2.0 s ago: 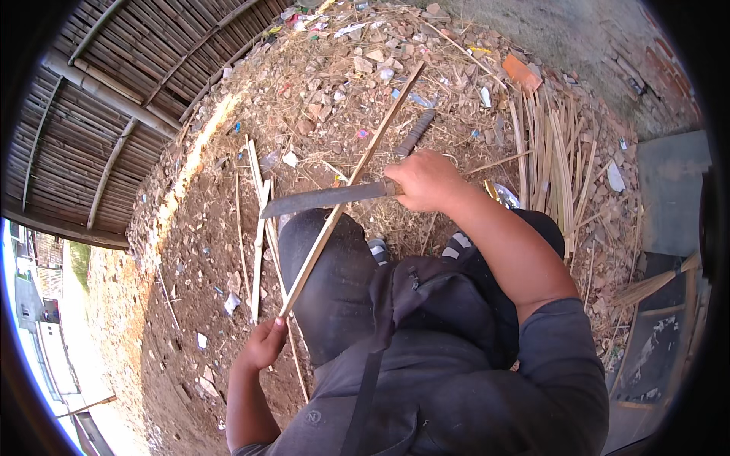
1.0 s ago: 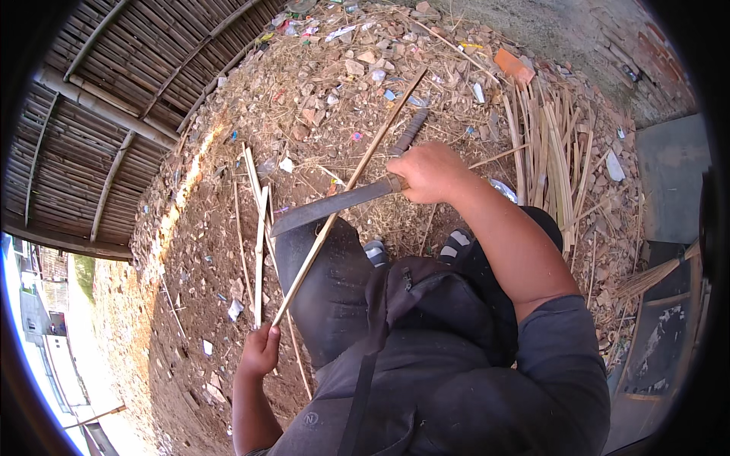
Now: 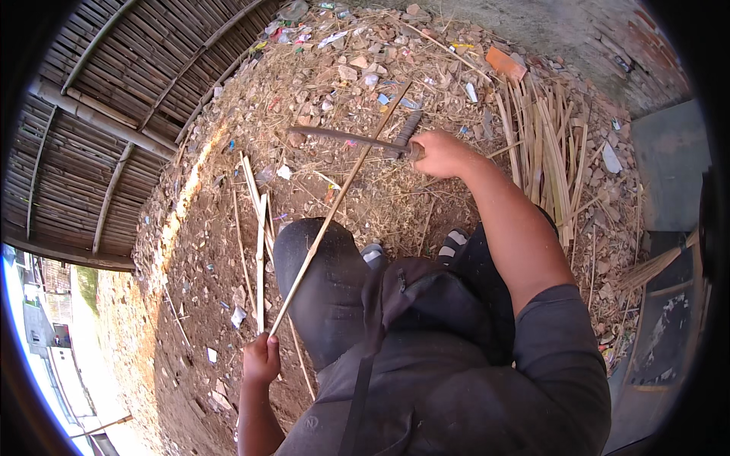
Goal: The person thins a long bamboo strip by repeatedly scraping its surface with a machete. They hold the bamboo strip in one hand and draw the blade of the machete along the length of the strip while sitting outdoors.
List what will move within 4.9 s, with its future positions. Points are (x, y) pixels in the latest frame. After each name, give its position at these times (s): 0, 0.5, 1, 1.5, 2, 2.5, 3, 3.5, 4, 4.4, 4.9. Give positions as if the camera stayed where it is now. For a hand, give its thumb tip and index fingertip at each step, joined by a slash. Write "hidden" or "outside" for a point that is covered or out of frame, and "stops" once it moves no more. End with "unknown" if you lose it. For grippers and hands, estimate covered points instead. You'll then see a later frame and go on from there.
long bamboo strip: (326, 223) (326, 228) (322, 231) (304, 218) (250, 212) (230, 198) (215, 176) (291, 156) (356, 169) (385, 175) (376, 170)
machete: (365, 140) (374, 120) (362, 139) (417, 113) (536, 102) (570, 152) (543, 162) (452, 150) (358, 139) (371, 165) (382, 172)
left hand: (275, 337)/(271, 348) (281, 338)/(273, 348) (277, 337)/(271, 349) (266, 330)/(264, 344) (256, 317)/(264, 330) (245, 312)/(256, 322) (231, 300)/(244, 316) (275, 274)/(285, 286) (326, 289)/(323, 298) (352, 283)/(340, 289) (346, 284)/(336, 292)
right hand: (421, 165)/(418, 157) (423, 151)/(421, 145) (415, 165)/(415, 161) (430, 132)/(438, 126) (542, 175)/(550, 170) (558, 211)/(565, 210) (543, 223)/(552, 222) (486, 205)/(494, 192) (414, 163)/(420, 150) (421, 182)/(426, 170) (436, 185)/(436, 170)

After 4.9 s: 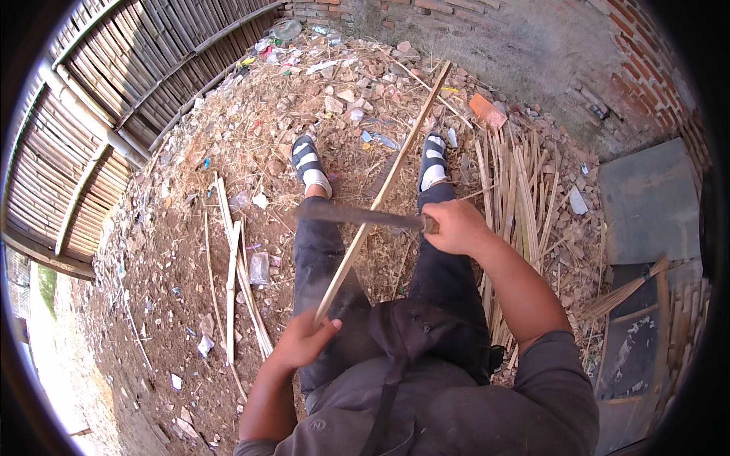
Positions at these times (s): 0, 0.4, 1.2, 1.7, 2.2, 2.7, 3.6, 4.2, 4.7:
long bamboo strip: (372, 214) (370, 204) (384, 214) (385, 212) (376, 206) (368, 206) (357, 216) stops
machete: (376, 217) (354, 240) (372, 241) (387, 215) (394, 188) (409, 151) (397, 169) (369, 192) (384, 174)
left hand: (337, 325)/(326, 332) (340, 315)/(326, 320) (322, 334)/(307, 339) (308, 342)/(297, 346) (311, 343)/(297, 347) (319, 345)/(302, 347) (305, 320)/(291, 322) (301, 314)/(293, 314) (301, 314)/(292, 314)
right hand: (428, 233)/(428, 219) (406, 243)/(407, 230) (425, 228)/(428, 220) (439, 214)/(440, 206) (437, 209)/(439, 201) (441, 193)/(447, 188) (434, 207)/(439, 196) (411, 221)/(414, 209) (418, 216)/(423, 205)

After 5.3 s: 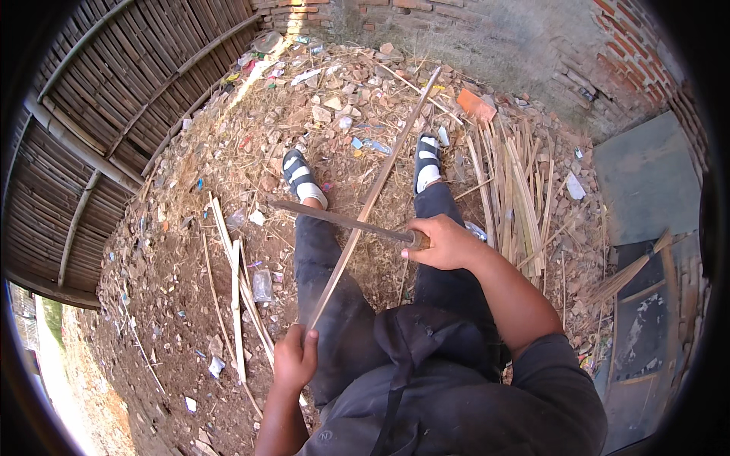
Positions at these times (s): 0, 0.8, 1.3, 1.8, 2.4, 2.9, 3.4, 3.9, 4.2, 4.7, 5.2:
long bamboo strip: (358, 226) (376, 260) (341, 258) (362, 215) (355, 225) (350, 237) (339, 248) (336, 248) (342, 254) stops
machete: (358, 225) (355, 200) (307, 182) (370, 97) (407, 105) (346, 254) (335, 240) (330, 243) (342, 231) (340, 241) (336, 272)
left hand: (315, 332)/(309, 334) (323, 351)/(316, 346) (306, 350)/(295, 344) (312, 356)/(292, 352) (291, 376)/(284, 381) (297, 363)/(294, 376) (295, 367)/(293, 380) (296, 363)/(292, 374) stops
right hand: (406, 255)/(413, 237) (393, 272)/(395, 257) (358, 265)/(349, 241) (382, 197)/(369, 185) (411, 179)/(404, 172) (394, 261)/(396, 243) (388, 256)/(389, 245) (386, 252)/(384, 245) (392, 239)/(390, 232) (393, 249)/(391, 238) (391, 255)/(386, 247)

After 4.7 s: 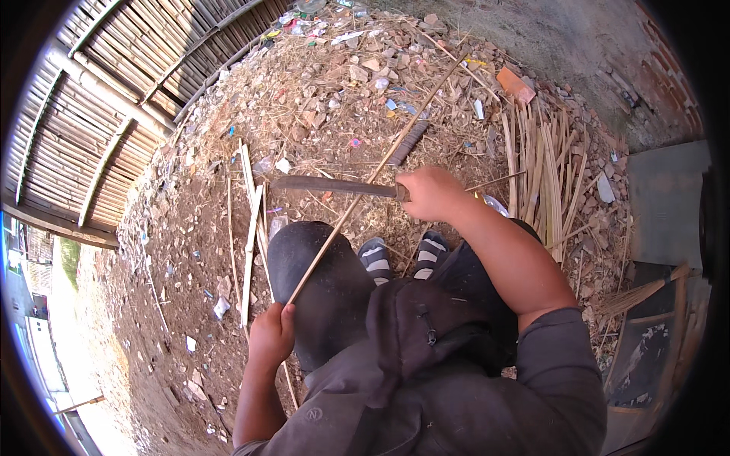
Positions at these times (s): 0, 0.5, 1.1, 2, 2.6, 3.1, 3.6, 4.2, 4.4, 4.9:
machete: (358, 188) (349, 218) (379, 168) (376, 171) (369, 184) (356, 207) (367, 201) (403, 136) (375, 175) (360, 197)
left hand: (290, 305)/(283, 319) (290, 305)/(284, 318) (290, 300)/(282, 312) (283, 304)/(275, 317) (282, 301)/(275, 316) (276, 307)/(271, 322) (272, 309)/(268, 322) stops
right hand: (410, 204)/(410, 193) (407, 210)/(403, 201) (431, 186)/(429, 176) (433, 189)/(431, 181) (424, 198)/(422, 187) (418, 196)/(413, 184) (430, 190)/(430, 180) (447, 169)/(445, 158) (433, 190)/(431, 176) (423, 196)/(417, 186)

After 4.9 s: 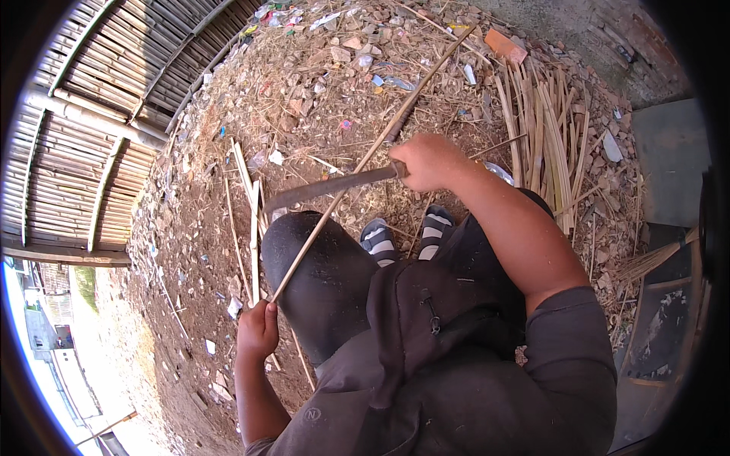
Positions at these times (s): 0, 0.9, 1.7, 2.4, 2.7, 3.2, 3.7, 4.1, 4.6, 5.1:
long bamboo strip: (349, 185) (343, 168) (344, 175) (344, 177) (340, 171) (338, 179) (340, 180) (334, 180) (335, 179) (336, 173)
machete: (349, 181) (369, 126) (352, 176) (396, 99) (358, 154) (346, 165) (336, 184) (345, 148) (326, 214) (332, 166)
left hand: (272, 304)/(270, 320) (273, 300)/(275, 316) (271, 303)/(273, 322) (267, 299)/(269, 320) (270, 298)/(271, 311) (284, 307)/(275, 319) (293, 305)/(283, 315) stops
right hand: (414, 173)/(407, 163) (422, 158)/(416, 149) (418, 171)/(415, 157) (431, 139)/(432, 130) (405, 176)/(412, 157) (401, 177)/(402, 167) (389, 193)/(391, 187) (396, 164)/(396, 158) (382, 195)/(378, 184) (387, 185)/(386, 178)

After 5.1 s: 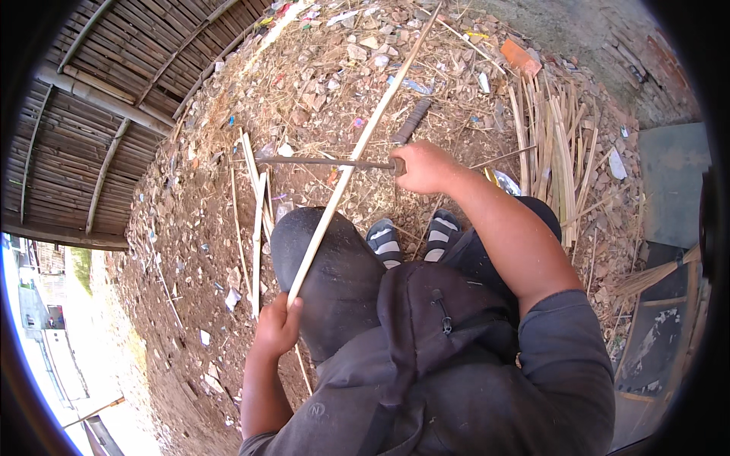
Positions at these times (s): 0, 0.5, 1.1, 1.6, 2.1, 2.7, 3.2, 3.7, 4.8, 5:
machete: (344, 163) (356, 162) (339, 191) (342, 217) (353, 151) (357, 163) (338, 208) (338, 226) (378, 116) (346, 206)
left hand: (298, 301)/(290, 312) (298, 299)/(289, 309) (296, 303)/(286, 312) (300, 316)/(293, 325) (295, 321)/(293, 333) (295, 317)/(286, 327) (294, 317)/(286, 327) (294, 320)/(286, 329) (288, 321)/(281, 334) (288, 323)/(279, 333)
right hand: (399, 185)/(398, 178) (406, 171)/(404, 160) (398, 189)/(393, 182) (402, 190)/(399, 183) (407, 169)/(409, 164) (411, 179)/(409, 171) (400, 193)/(393, 186) (397, 187)/(397, 179) (427, 150)/(428, 139) (406, 179)/(400, 169)

